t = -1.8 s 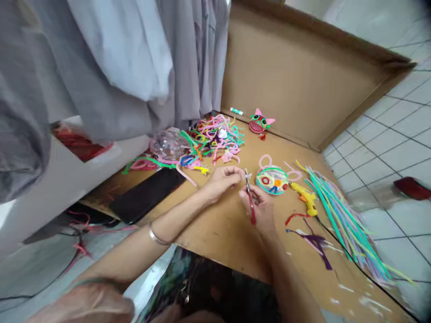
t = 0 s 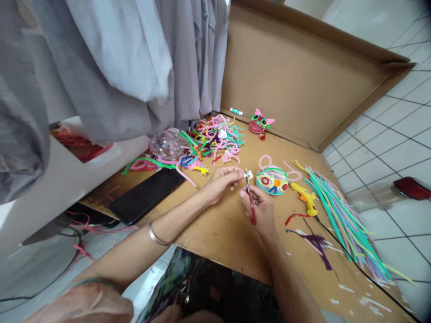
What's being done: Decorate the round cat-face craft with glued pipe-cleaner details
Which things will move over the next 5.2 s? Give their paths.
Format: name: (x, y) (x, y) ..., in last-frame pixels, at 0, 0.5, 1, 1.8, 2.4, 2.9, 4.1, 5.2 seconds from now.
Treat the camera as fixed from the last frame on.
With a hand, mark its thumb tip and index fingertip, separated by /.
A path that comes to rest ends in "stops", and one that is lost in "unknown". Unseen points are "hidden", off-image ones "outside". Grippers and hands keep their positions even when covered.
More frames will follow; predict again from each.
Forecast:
red-handled scissors: (251, 199) (251, 199) (251, 199) (251, 199) (251, 200) (251, 200) (228, 199) (226, 218)
white scrap with cutouts: (249, 174) (249, 175) (249, 175) (249, 175) (248, 174) (248, 174) (226, 189) (226, 189)
left hand: (245, 176)/(242, 180) (246, 179)/(242, 181) (247, 179)/(243, 182) (246, 178)/(243, 181) (245, 178)/(242, 180) (244, 177)/(241, 180) (234, 158)/(229, 163) (234, 168)/(228, 169)
right hand: (237, 194)/(241, 196) (238, 194)/(241, 195) (239, 193)/(241, 194) (238, 194)/(241, 196) (237, 194)/(240, 197) (238, 194)/(241, 198) (229, 207)/(230, 197) (224, 204)/(221, 212)

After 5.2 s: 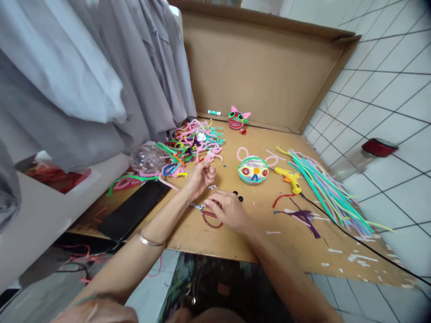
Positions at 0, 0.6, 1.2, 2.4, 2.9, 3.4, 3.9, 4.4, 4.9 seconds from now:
tiny white dot: hidden hidden (238, 183) hidden (244, 192) (242, 189) (242, 191) (239, 184) (241, 189)
left hand: (211, 165)/(206, 168) (242, 178)/(238, 181) (240, 181)/(239, 185) (242, 183)/(241, 190) (232, 171)/(229, 173) (242, 190)/(239, 191) (243, 194)/(239, 195) (242, 186)/(236, 188) (244, 190)/(239, 192)
right hand: (206, 200)/(207, 209) (250, 191)/(246, 190) (245, 191)/(240, 185) (245, 188)/(242, 190) (242, 190)/(241, 194) (243, 189)/(242, 193) (242, 189)/(243, 195) (244, 189)/(246, 191) (242, 190)/(242, 194)

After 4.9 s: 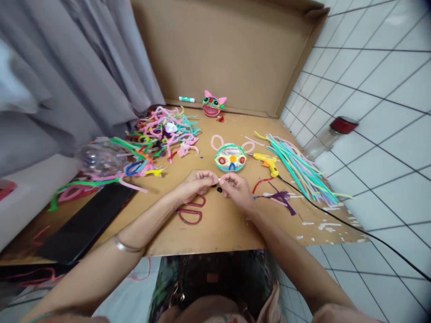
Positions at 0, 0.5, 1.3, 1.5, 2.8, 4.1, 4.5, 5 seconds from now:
yellow hot glue gun: (267, 161) (267, 161) (267, 161) (267, 161) (290, 148) (249, 164) stops
tiny white dot: (219, 179) (221, 181) (216, 173) (217, 173) (211, 165) (215, 169) stops
left hand: (221, 181)/(217, 184) (223, 182)/(215, 184) (218, 176)/(211, 178) (220, 177)/(214, 179) (213, 166)/(205, 174) (215, 170)/(214, 174) stops
right hand: (219, 181)/(221, 185) (221, 182)/(222, 187) (237, 174)/(234, 176) (276, 158)/(271, 157) (279, 153)/(284, 160) (249, 171)/(255, 172) stops

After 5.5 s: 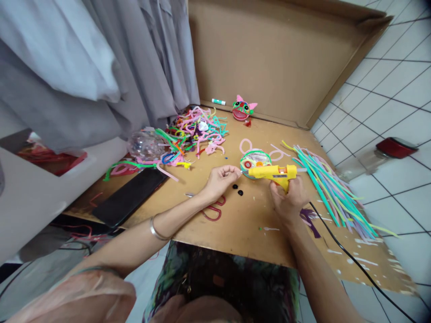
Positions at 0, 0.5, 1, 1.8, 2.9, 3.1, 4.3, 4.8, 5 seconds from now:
yellow hot glue gun: (274, 173) (274, 174) (275, 173) (309, 164) (294, 180) stops
tiny white dot: (241, 172) (241, 173) (242, 173) (240, 171) (246, 181) (247, 184) (249, 188) (242, 191) (242, 192)
left hand: (243, 173)/(239, 177) (243, 172)/(239, 177) (243, 173)/(239, 177) (243, 172)/(237, 176) (246, 184)/(236, 185) (248, 186)/(237, 187) (236, 178)/(235, 180) (234, 180)/(234, 182) (234, 181)/(234, 183)
right hand: (275, 181)/(280, 180) (276, 181)/(280, 182) (275, 181)/(280, 182) (295, 170)/(311, 173) (255, 189)/(252, 188) (253, 190)/(251, 189) (250, 187)/(250, 191) (243, 191)/(244, 195) (243, 191)/(243, 195)

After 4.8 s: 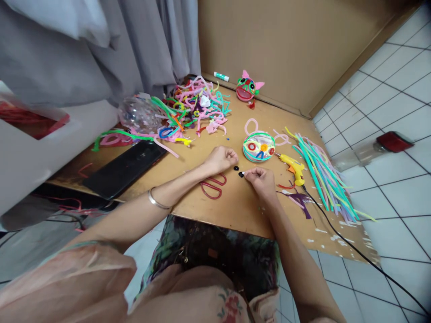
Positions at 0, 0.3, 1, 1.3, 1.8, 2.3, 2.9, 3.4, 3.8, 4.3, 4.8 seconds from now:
left hand: (236, 162)/(236, 164) (236, 163)/(236, 165) (239, 167)/(238, 169) (238, 167)/(238, 169) (236, 174)/(242, 175) (234, 173)/(241, 173) (239, 169)/(243, 170) (240, 167)/(242, 168) (240, 168)/(242, 170) stops
right hand: (245, 173)/(244, 177) (243, 173)/(243, 177) (244, 174)/(244, 178) (243, 174)/(245, 177) (245, 172)/(244, 176) (248, 173)/(245, 175) (243, 174)/(244, 168) (247, 172)/(243, 170) (246, 171)/(242, 169) (245, 176)/(240, 175) (247, 174)/(244, 176)

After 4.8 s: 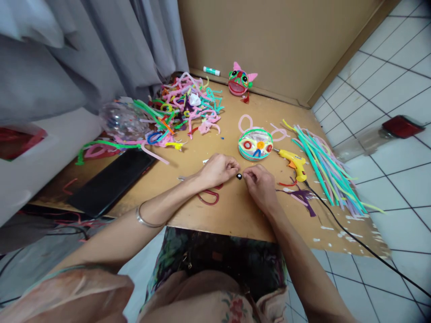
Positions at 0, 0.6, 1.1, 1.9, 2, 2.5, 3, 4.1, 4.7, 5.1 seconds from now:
yellow hot glue gun: (293, 161) (293, 161) (293, 161) (293, 161) (293, 161) (293, 161) (293, 161) (293, 157) (288, 148) (276, 152)
tiny white dot: hidden hidden hidden (234, 167) (234, 167) (237, 172) (250, 168) (243, 158) (236, 149) (238, 150)
left hand: (236, 170)/(238, 173) (234, 171)/(237, 175) (237, 170)/(238, 174) (231, 144)/(250, 155) (232, 145)/(252, 157) (239, 147)/(257, 161) (254, 171)/(246, 174) (244, 164)/(241, 165) (237, 152)/(234, 155) (238, 153)/(235, 157)
right hand: (245, 175)/(242, 177) (242, 174)/(241, 177) (246, 171)/(241, 174) (257, 166)/(251, 172) (259, 167)/(253, 174) (239, 175)/(236, 174) (253, 168)/(251, 172) (291, 162)/(297, 168) (280, 154)/(290, 156) (274, 161)/(280, 157)

